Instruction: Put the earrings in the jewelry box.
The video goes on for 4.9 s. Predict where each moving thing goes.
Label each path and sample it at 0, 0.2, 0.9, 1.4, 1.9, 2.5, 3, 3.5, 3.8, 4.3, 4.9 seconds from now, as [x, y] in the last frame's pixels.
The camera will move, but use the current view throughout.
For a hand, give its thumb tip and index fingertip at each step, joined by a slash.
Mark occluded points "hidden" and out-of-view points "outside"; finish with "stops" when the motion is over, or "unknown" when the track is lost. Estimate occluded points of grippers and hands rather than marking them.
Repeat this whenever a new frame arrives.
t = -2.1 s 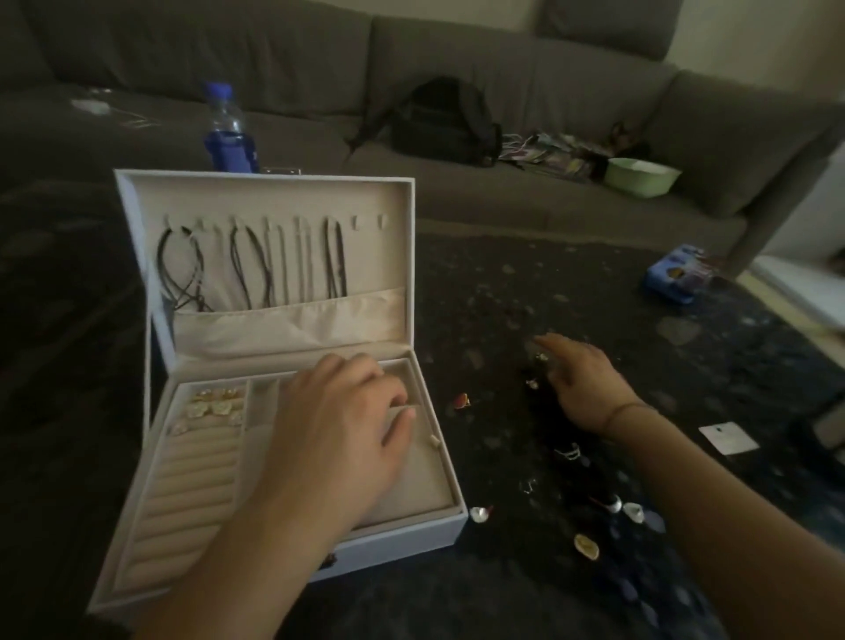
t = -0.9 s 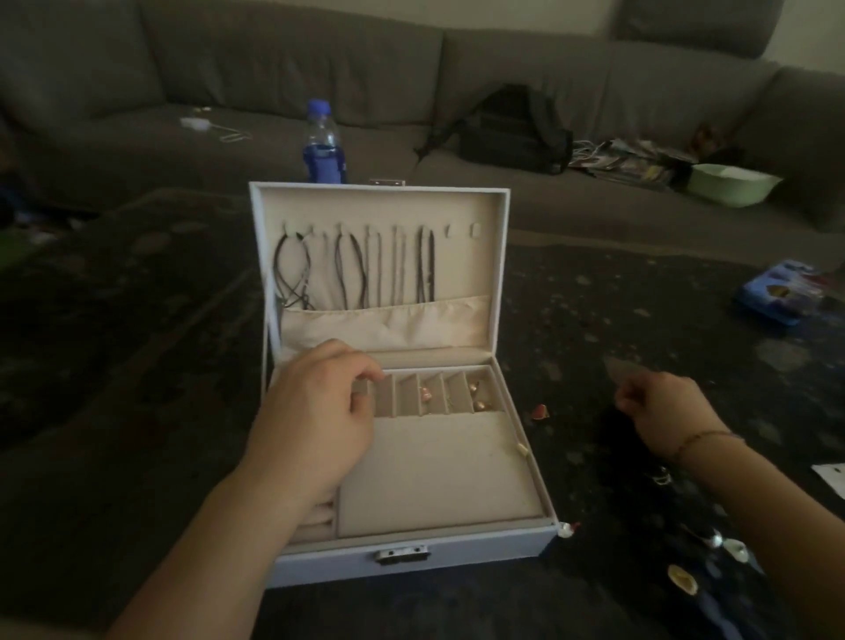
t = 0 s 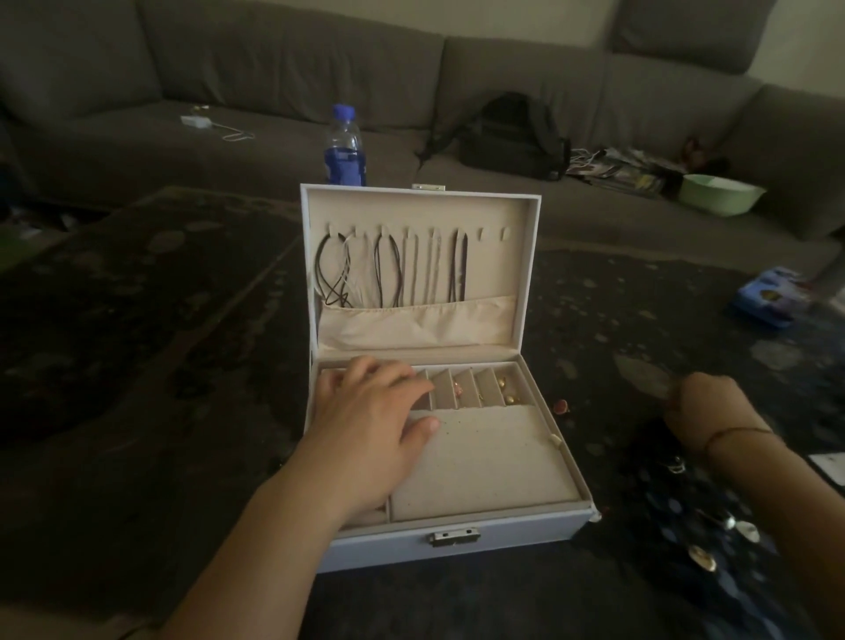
small gold stud earring: hidden hidden [445, 385] [433, 402] stops
small gold stud earring: hidden hidden hidden [450, 379] [442, 387] [433, 395] stops
red and gold earring: [561, 408] [561, 408] [561, 408] [561, 408] [561, 408] [561, 408] [522, 393] [460, 369] [333, 415] [341, 411] [347, 414]
left hand: [441, 407]/[445, 367] [438, 405]/[444, 364] [436, 390]/[440, 377] [438, 382]/[439, 374] [435, 386]/[440, 373] [425, 382]/[442, 344] [393, 362]/[423, 339] [306, 373]/[333, 364] [310, 378]/[331, 368] [340, 396]/[353, 386] [343, 402]/[365, 393]
right hand: [672, 412]/[678, 415] [643, 399]/[634, 399] [482, 359]/[454, 350] [459, 373]/[449, 369] [452, 373]/[451, 380] [575, 376]/[558, 361] [559, 426]/[554, 414] [447, 373]/[460, 373] [321, 411]/[342, 416] [341, 397]/[350, 408] [366, 412]/[348, 410]

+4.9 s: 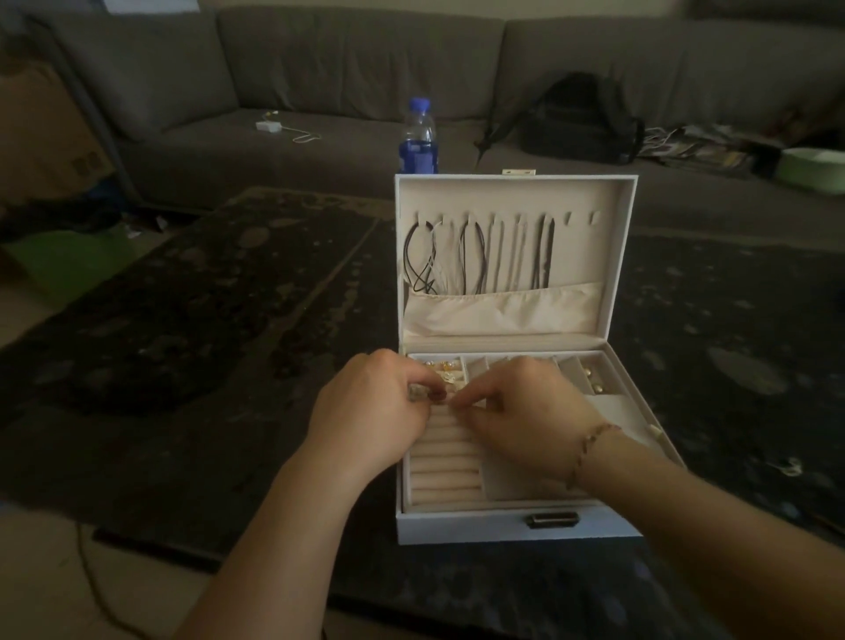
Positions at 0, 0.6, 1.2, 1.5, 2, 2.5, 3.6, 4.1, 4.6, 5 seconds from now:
red and gold earring: [829, 569] [829, 569] [829, 569] [829, 569] [829, 569] [829, 569] hidden [761, 400] [606, 398] [470, 378]
left hand: [434, 384]/[455, 377] [454, 381]/[454, 384] [452, 395]/[455, 394] [437, 409]/[444, 397] [759, 543]/[751, 518] [710, 530]/[710, 525] [766, 550]/[740, 522] [770, 424]/[753, 403] [616, 407]/[615, 375] [441, 397]/[444, 374]
right hand: [457, 395]/[439, 393] [676, 382]/[665, 368] [798, 341]/[786, 329] outside outside/[831, 483] outside [808, 550]/[787, 544] [787, 403]/[750, 387] [628, 437]/[597, 409] [467, 379]/[455, 371]

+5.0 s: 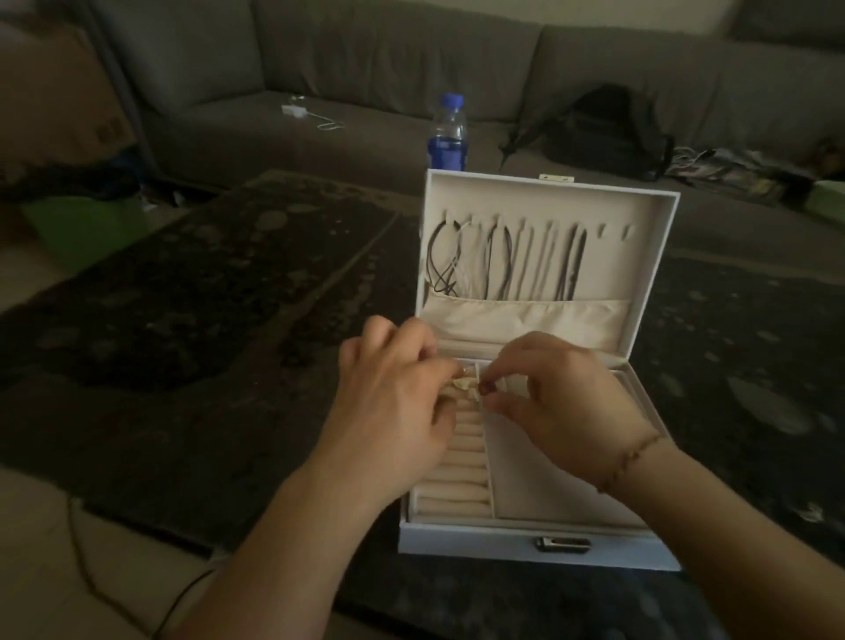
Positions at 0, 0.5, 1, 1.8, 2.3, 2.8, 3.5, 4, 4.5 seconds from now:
red and gold earring: [486, 388] [456, 401] [453, 401] [464, 406] stops
pearl earring: outside outside outside outside outside outside outside outside [725, 480]
left hand: [454, 404]/[459, 380] [457, 383]/[456, 375] [454, 383]/[452, 377] [426, 351]/[446, 311] [757, 604]/[748, 575] [749, 574]/[755, 572] [739, 586]/[757, 578] [807, 546]/[839, 495] [430, 351]/[459, 334]
right hand: [483, 388]/[470, 378] [450, 408]/[455, 401] [444, 406]/[463, 404] [571, 362]/[556, 338] outside outside outside [829, 573]/[803, 557] [689, 491]/[668, 463]

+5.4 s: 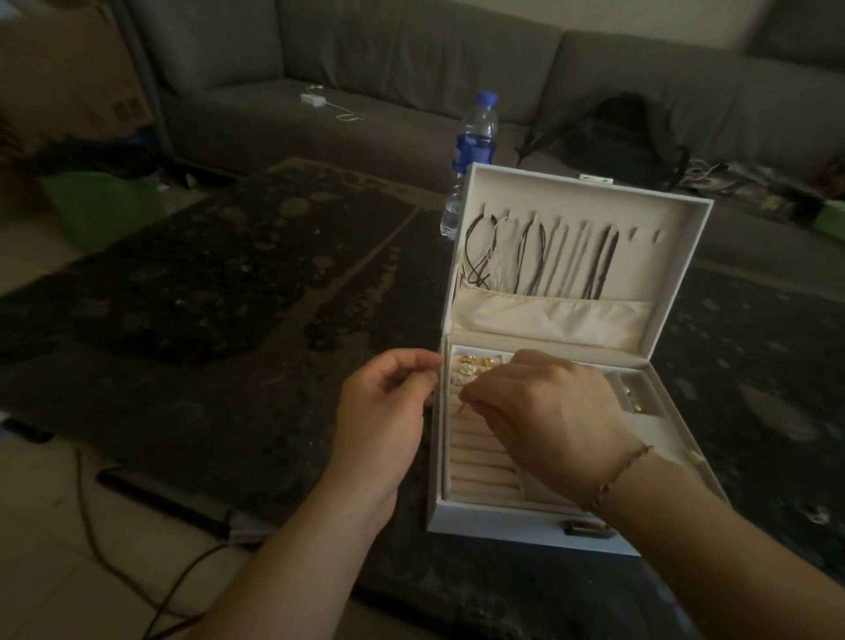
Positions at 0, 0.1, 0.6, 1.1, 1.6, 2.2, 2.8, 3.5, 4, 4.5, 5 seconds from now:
pearl earring: [462, 404] [461, 404] hidden hidden hidden [480, 417] [472, 416] [467, 415] stops
pearl earring: [750, 555] [750, 555] [750, 555] [750, 555] [750, 555] [642, 472] [531, 388] [504, 407] [497, 416] [500, 418] [503, 420]
left hand: [429, 365]/[448, 353] [431, 366]/[449, 353] [432, 365]/[451, 353] [436, 362]/[454, 350] [483, 405]/[485, 390] [474, 423]/[481, 403] [483, 406]/[482, 386] [479, 399]/[482, 384] [476, 402]/[481, 387] [480, 409]/[482, 387] [491, 375]/[495, 349]
right hand: [477, 403]/[461, 405] [475, 401]/[461, 406] [471, 415]/[449, 407] [451, 403]/[438, 375] [810, 522]/[802, 483] [732, 534]/[730, 533] [542, 391]/[521, 375] [508, 411]/[488, 397] [502, 423]/[490, 413] [508, 417]/[490, 411] [553, 401]/[528, 384]

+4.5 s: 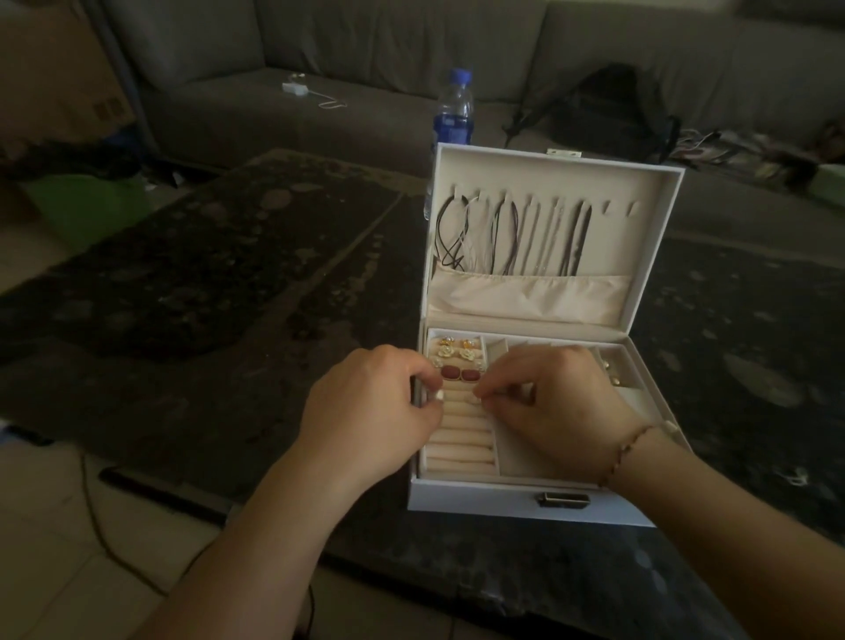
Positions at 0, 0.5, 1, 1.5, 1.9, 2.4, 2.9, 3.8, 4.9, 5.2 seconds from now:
ring with pale oval stone: hidden hidden outside outside outside outside [630, 430] [455, 409] stops
thin gold ring: [796, 476] [796, 476] [796, 476] [796, 476] hidden hidden hidden hidden [786, 478] [774, 426]
left hand: [453, 390]/[456, 368] [462, 355]/[466, 329] [785, 511]/[788, 504] [840, 590]/[840, 573] outside [830, 470]/[800, 412] [621, 421]/[607, 364] [431, 334]/[450, 319] [777, 483]/[773, 447] [782, 418]/[788, 417]
right hand: [483, 396]/[466, 391] [526, 378]/[500, 363] outside outside/[838, 538] outside outside [621, 447]/[611, 420] [451, 411]/[446, 403] [792, 483]/[782, 468] [773, 447]/[764, 427]

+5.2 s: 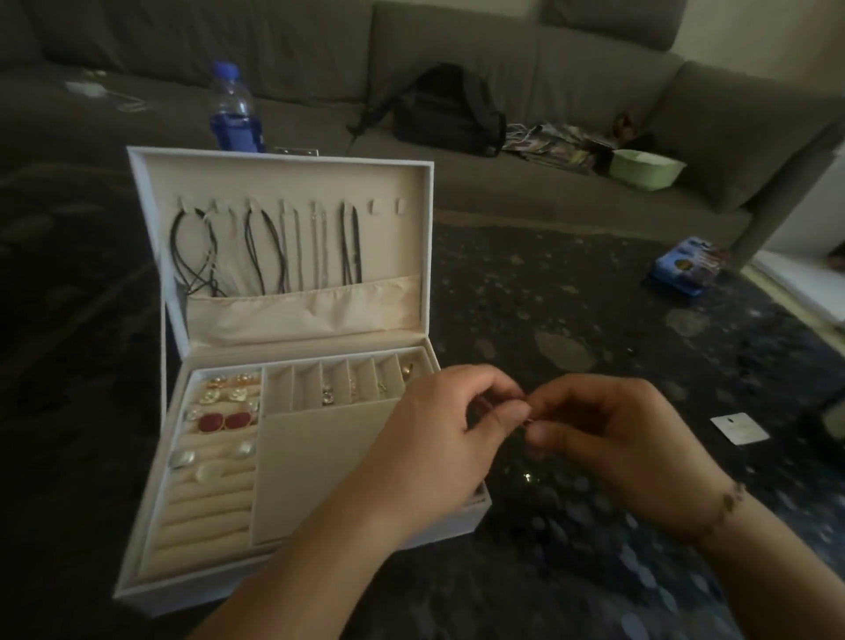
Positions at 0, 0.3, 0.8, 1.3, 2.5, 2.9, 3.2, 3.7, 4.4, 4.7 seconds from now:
white jewelry box: [304, 363] [304, 363] [304, 363] [304, 363] [304, 363] [304, 363] [304, 363] [328, 435] [334, 439] [338, 438]
thin gold ring: [527, 412] [472, 403] [184, 465] [184, 499] [199, 491] [211, 489] [211, 489] [211, 489] hidden hidden
left hand: [527, 404]/[536, 400] [465, 389]/[478, 411] [192, 319]/[235, 340] [193, 334]/[229, 348] [207, 340]/[233, 349] [141, 309]/[178, 324] [44, 249]/[125, 253] outside/[137, 357] [285, 591]/[225, 496] [286, 593]/[104, 470]
right hand: [523, 436]/[511, 418] [475, 427]/[459, 390] [184, 463]/[188, 449] [181, 486]/[188, 495] [199, 495]/[204, 502] [224, 486]/[203, 467] [474, 209]/[481, 226] [561, 303]/[480, 311] [438, 474]/[439, 432] [394, 556]/[466, 410]

